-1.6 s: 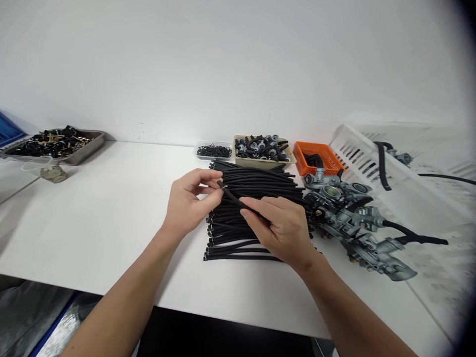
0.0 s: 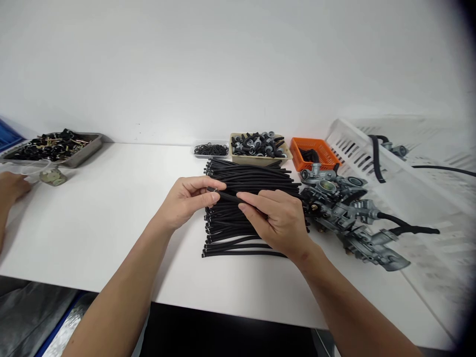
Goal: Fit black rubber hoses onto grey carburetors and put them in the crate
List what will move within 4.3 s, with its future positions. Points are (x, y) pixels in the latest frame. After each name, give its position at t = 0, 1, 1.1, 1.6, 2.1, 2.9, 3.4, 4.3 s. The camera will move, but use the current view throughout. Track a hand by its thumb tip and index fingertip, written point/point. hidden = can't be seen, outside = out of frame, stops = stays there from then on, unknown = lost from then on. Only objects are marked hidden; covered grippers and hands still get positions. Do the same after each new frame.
black rubber hose with metal clip: (240, 201) (241, 201) (241, 200) (248, 191) (238, 181) (238, 194) (247, 187) (241, 194)
left hand: (221, 196)/(224, 188) (220, 192)/(221, 181) (220, 192)/(222, 182) (197, 165)/(198, 168) (191, 164)/(193, 166) (200, 163)/(196, 168) stops
right hand: (242, 201)/(236, 197) (243, 200)/(237, 195) (242, 200)/(237, 195) (253, 193)/(244, 186) (239, 184)/(237, 174) (240, 198)/(238, 200) (254, 188)/(245, 187) (249, 192)/(235, 190)

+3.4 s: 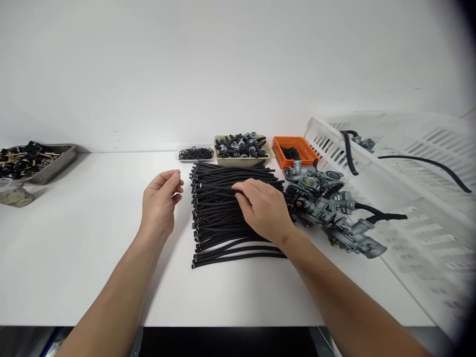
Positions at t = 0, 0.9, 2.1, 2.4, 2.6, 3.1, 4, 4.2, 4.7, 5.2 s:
black rubber hose with metal clip: (232, 191) (227, 199) (235, 199) (235, 199) (235, 199) (235, 199) (228, 201) (228, 201) (231, 202) hidden
left hand: (183, 172)/(179, 175) (182, 171)/(176, 174) (182, 172)/(177, 176) (183, 172)/(178, 176) (184, 172)/(178, 176) (183, 172)/(178, 176) (197, 190)/(193, 191) (195, 185)/(191, 186) (197, 196)/(192, 194) (169, 166)/(179, 170)
right hand: (239, 191)/(231, 191) (235, 196)/(221, 195) (247, 201)/(241, 202) (247, 197)/(240, 198) (250, 194)/(244, 193) (249, 194)/(243, 193) (239, 201)/(222, 199) (239, 199)/(222, 202) (239, 196)/(228, 200) (303, 157)/(282, 146)

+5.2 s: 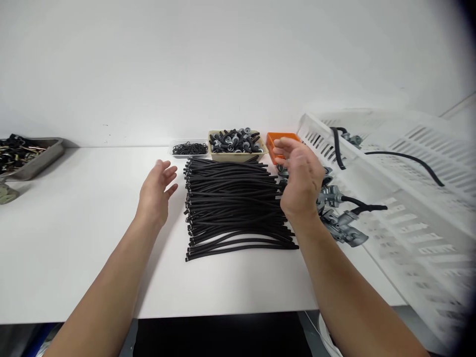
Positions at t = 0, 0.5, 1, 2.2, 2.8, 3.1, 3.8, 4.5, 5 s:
left hand: (162, 160)/(172, 164) (162, 166)/(176, 165) (160, 165)/(178, 163) (176, 162)/(195, 162) (162, 162)/(180, 162) (139, 161)/(159, 164) (180, 189)/(185, 185) (181, 189)/(184, 180) (179, 188)/(181, 178)
right hand: (294, 150)/(274, 140) (322, 148)/(289, 125) (296, 152)/(271, 135) (241, 176)/(253, 192) (239, 177)/(251, 193) (239, 179)/(252, 194) (239, 183)/(248, 194) stops

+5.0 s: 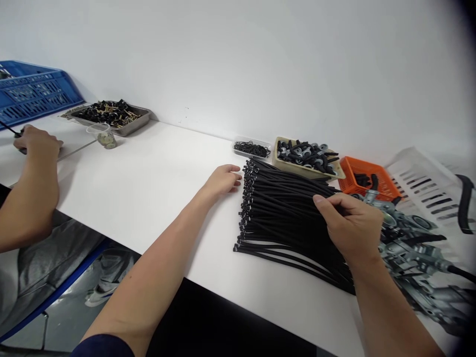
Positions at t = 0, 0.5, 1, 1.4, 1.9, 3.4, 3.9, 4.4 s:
left hand: (241, 180)/(243, 171) (240, 177)/(243, 174) (247, 165)/(233, 176) (237, 179)/(229, 177) (247, 173)/(234, 178) (238, 150)/(240, 159) stops
right hand: (317, 197)/(324, 212) (313, 196)/(321, 213) (308, 197)/(316, 214) (304, 199)/(309, 212) (300, 202)/(306, 216) (293, 199)/(304, 186) stops

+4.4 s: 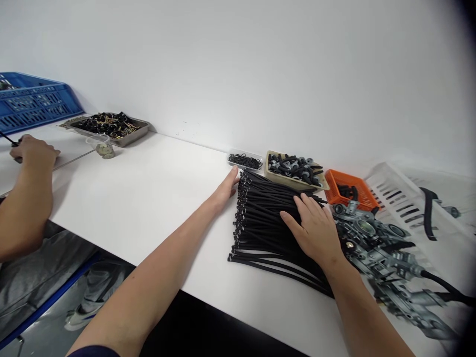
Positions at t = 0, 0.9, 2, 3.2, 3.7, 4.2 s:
left hand: (233, 163)/(236, 170) (259, 182)/(236, 196) (304, 251)/(309, 242) (310, 255)/(312, 238) (308, 256)/(305, 243) (312, 267)/(289, 244)
right hand: (284, 209)/(294, 198) (284, 209)/(283, 204) (285, 220)/(274, 208) (283, 222)/(277, 202) (287, 219)/(273, 209) (284, 221)/(273, 213)

